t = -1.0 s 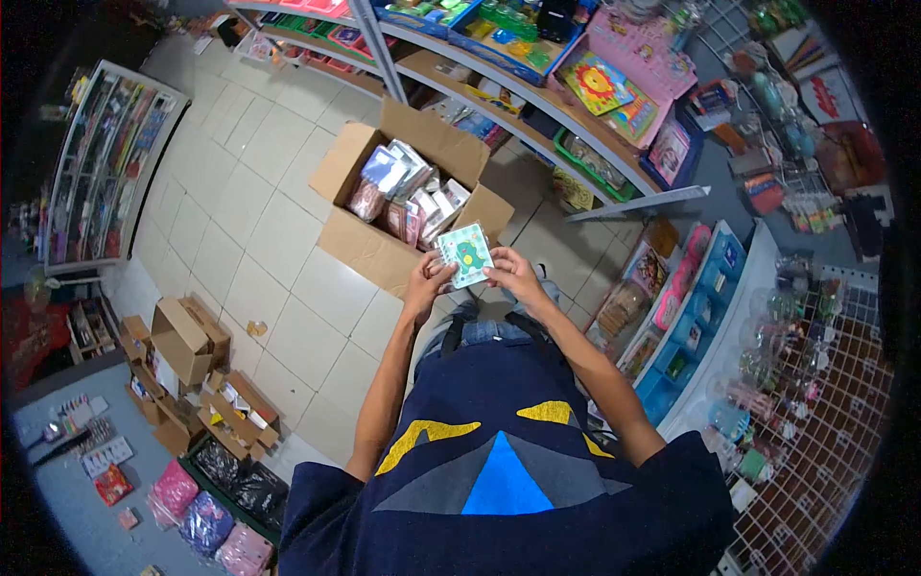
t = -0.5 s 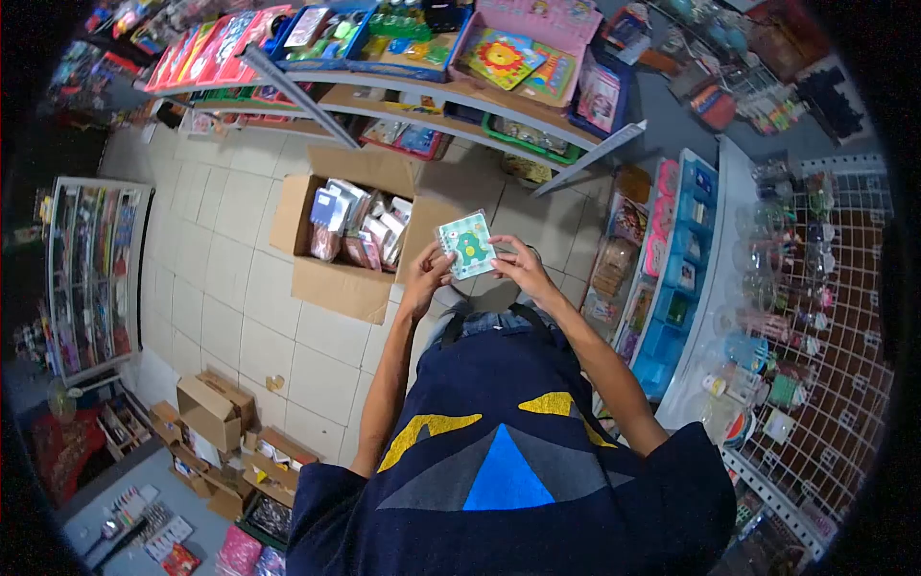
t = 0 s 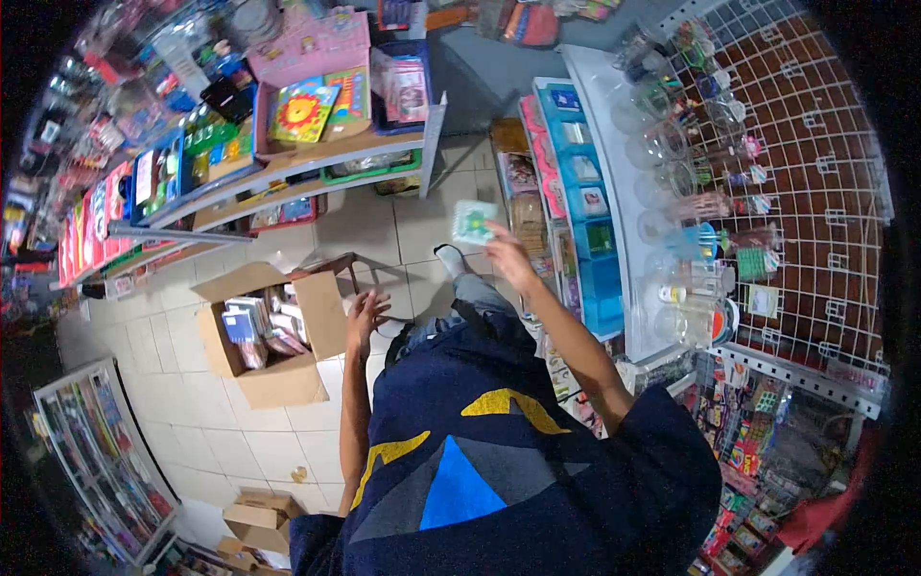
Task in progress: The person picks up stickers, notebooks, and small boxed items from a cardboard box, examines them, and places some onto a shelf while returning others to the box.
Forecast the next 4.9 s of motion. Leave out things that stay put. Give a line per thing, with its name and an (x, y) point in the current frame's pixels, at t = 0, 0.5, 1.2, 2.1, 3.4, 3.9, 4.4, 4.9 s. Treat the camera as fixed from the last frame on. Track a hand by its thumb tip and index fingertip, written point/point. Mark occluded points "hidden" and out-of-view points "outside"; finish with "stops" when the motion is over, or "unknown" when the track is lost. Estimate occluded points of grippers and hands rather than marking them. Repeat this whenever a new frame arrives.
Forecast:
green cartoon notebook: (473, 222) (585, 173) (583, 170) (576, 163) hidden hidden hidden hidden
blue patterned spiral notebook: (237, 325) (237, 325) (237, 325) (237, 325) (237, 325) (244, 339) (264, 368) (281, 408)
left hand: (373, 293)/(375, 292) (382, 320)/(380, 322) (416, 356)/(414, 356) (416, 372)/(416, 374) (397, 457)/(404, 452) (367, 453)/(371, 449) (301, 437)/(305, 430) (274, 422)/(270, 416)
right hand: (489, 245)/(485, 225) (580, 186)/(589, 177) (581, 169)/(581, 165) (504, 166)/(509, 157) (248, 334)/(240, 315) (254, 346)/(239, 323) (261, 361)/(252, 366) (259, 346)/(253, 340)

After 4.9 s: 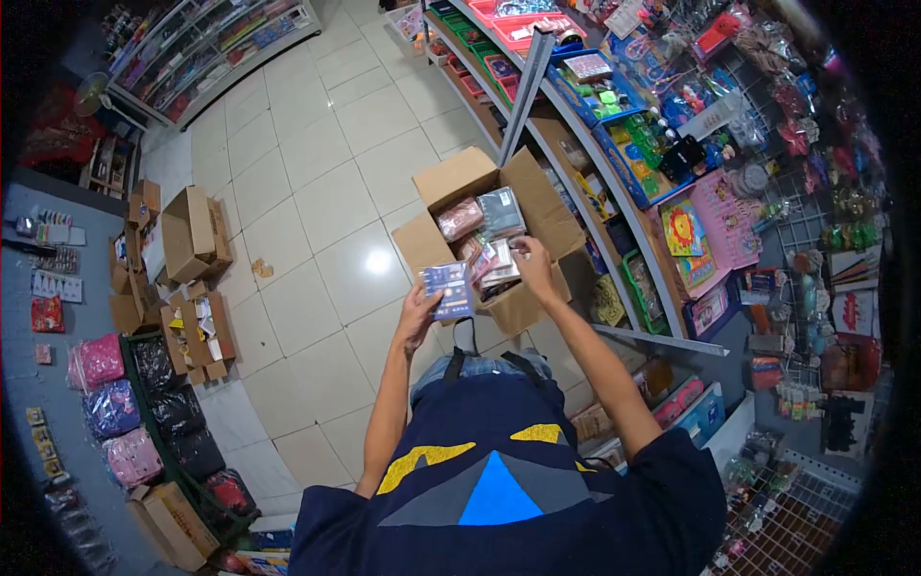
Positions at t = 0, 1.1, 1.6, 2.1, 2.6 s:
blue patterned spiral notebook: (448, 291) (423, 314) (429, 316) (431, 317) (484, 280)
dark grey spiral notebook: (501, 212) (501, 214) (499, 207) (492, 199) (536, 284)
left hand: (441, 291)/(437, 281) (417, 314)/(409, 312) (424, 314)/(417, 314) (423, 317)/(417, 316) (475, 277)/(478, 265)
right hand: (512, 254)/(515, 245) (500, 224)/(509, 236) (499, 216)/(501, 224) (492, 209)/(495, 213) (547, 267)/(544, 270)

